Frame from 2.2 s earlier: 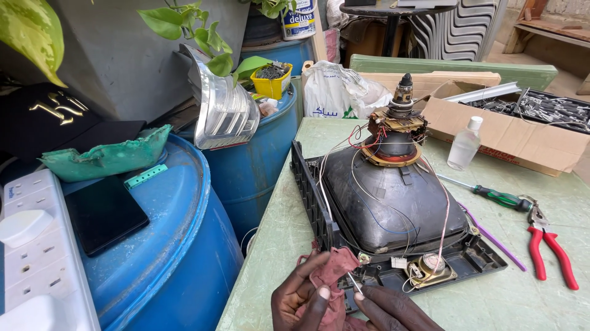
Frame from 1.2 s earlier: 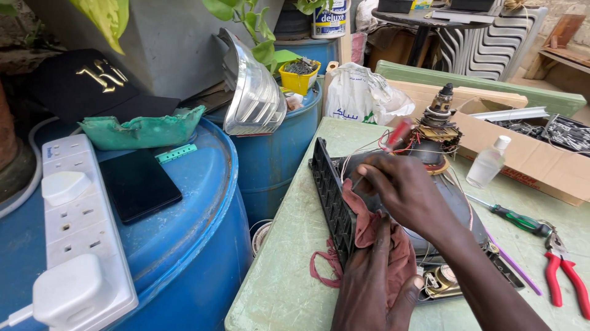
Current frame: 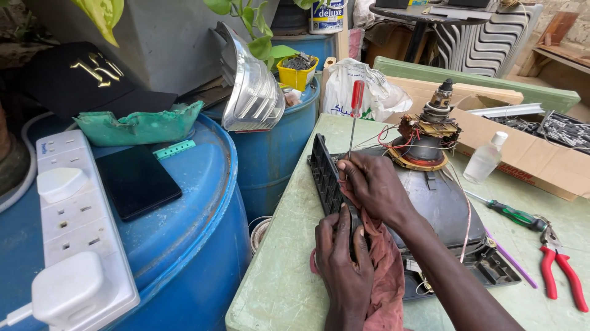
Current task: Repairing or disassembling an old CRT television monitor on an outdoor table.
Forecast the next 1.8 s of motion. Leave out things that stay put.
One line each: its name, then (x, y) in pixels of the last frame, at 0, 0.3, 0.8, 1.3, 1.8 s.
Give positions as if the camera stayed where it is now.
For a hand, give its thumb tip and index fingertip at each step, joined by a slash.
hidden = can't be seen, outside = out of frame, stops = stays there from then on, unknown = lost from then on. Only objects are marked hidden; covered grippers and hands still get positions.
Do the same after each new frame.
red-handled screwdriver: (354, 121) (373, 146) (349, 117) (380, 126) (361, 132)
right hand: (342, 162)/(350, 177) (348, 176)/(354, 193) (342, 155)/(344, 168) (349, 162)/(349, 177) (342, 164)/(349, 178)

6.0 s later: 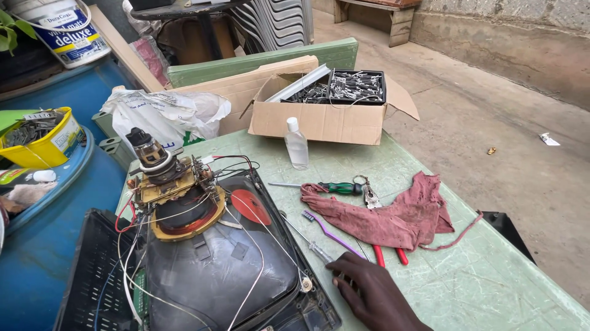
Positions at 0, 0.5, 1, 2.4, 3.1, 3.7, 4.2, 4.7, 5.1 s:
clear-handled screwdriver: (313, 246) (349, 242) outside outside (54, 324) (90, 319) (82, 303) outside (93, 262)
opened CRT television: (207, 257) (212, 269) (219, 283) (232, 277) (230, 276) (243, 272) (237, 269) (241, 270) (235, 274)
right hand: (336, 282)/(330, 262) (353, 253)/(355, 237) (188, 292)/(175, 274) outside outside outside outside outside (60, 297)/(62, 306)

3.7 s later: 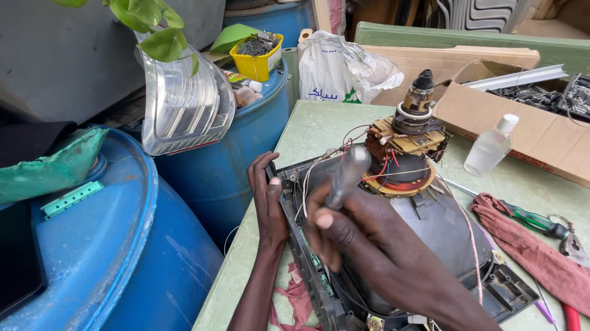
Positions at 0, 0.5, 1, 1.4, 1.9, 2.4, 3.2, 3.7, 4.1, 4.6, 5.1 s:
clear-handled screwdriver: (336, 200) (326, 186) (313, 214) (359, 157) (312, 149) (294, 156) (293, 156) (290, 160) (283, 146) (295, 135) (310, 120)
opened CRT television: (407, 230) (404, 225) (404, 227) (403, 228) (402, 225) (400, 224) (403, 223) (401, 225) (390, 224) (378, 228) (384, 226)
left hand: (277, 179)/(277, 154) (277, 178)/(276, 153) (277, 176)/(276, 154) (277, 178)/(277, 155) (275, 178)/(275, 158) (276, 176)/(277, 159) (276, 177)/(277, 160) (275, 177)/(276, 159) (272, 179)/(273, 160) (271, 179)/(273, 160) (255, 178)/(259, 154)
right hand: (324, 215)/(313, 222) (316, 200)/(309, 215) (303, 226)/(298, 225) (337, 172)/(321, 181) (300, 160)/(289, 166) (282, 164)/(278, 174) (280, 161)/(278, 174) (279, 169)/(274, 175) (273, 160)/(277, 173) (284, 147)/(287, 166) (293, 127)/(290, 142)

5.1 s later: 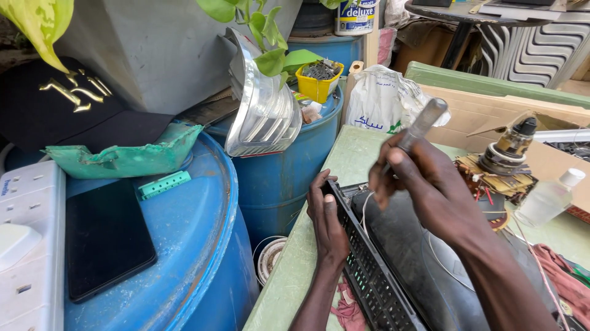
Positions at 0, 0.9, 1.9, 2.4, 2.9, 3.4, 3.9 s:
clear-handled screwdriver: (403, 149) (363, 141) (360, 138) (403, 156) (398, 172) (557, 281) outside
right hand: (390, 153)/(379, 166) (357, 141)/(351, 155) (351, 140)/(349, 157) (393, 160)/(381, 174) (388, 181)/(379, 196) (512, 294)/(493, 299) outside

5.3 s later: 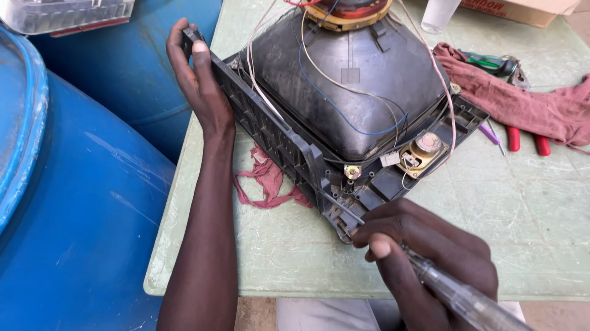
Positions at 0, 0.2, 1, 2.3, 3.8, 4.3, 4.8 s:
clear-handled screwdriver: (419, 267) (410, 270) (404, 284) (431, 272) (401, 263) (427, 240) (408, 218)
left hand: (196, 50)/(181, 22) (197, 49)/(181, 21) (195, 48)/(179, 20) (192, 39)/(180, 12) (203, 44)/(179, 12) stops
right hand: (372, 234)/(362, 234) (367, 239)/(360, 236) (384, 262)/(362, 248) (405, 253)/(379, 240) (373, 244)/(352, 237) (395, 236)/(392, 221) (370, 227)/(373, 228)

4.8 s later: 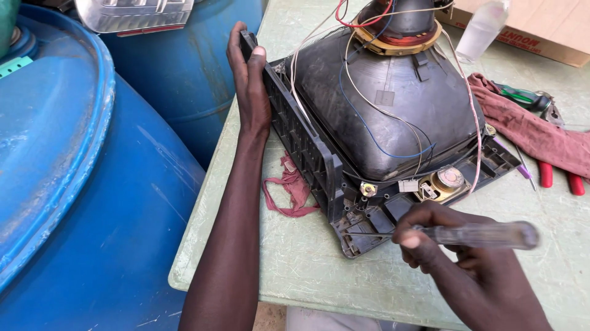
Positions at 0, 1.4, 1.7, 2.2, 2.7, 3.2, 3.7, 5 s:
clear-handled screwdriver: (441, 235) (424, 227) (411, 234) (387, 192) (406, 180) (384, 181) (395, 179) (451, 244)
right hand: (402, 240)/(404, 242) (390, 232)/(391, 239) (375, 239)/(380, 244) (355, 196)/(384, 225) (384, 178)/(396, 217) (359, 187)/(385, 220) (371, 182)/(396, 223) (414, 231)/(407, 248)

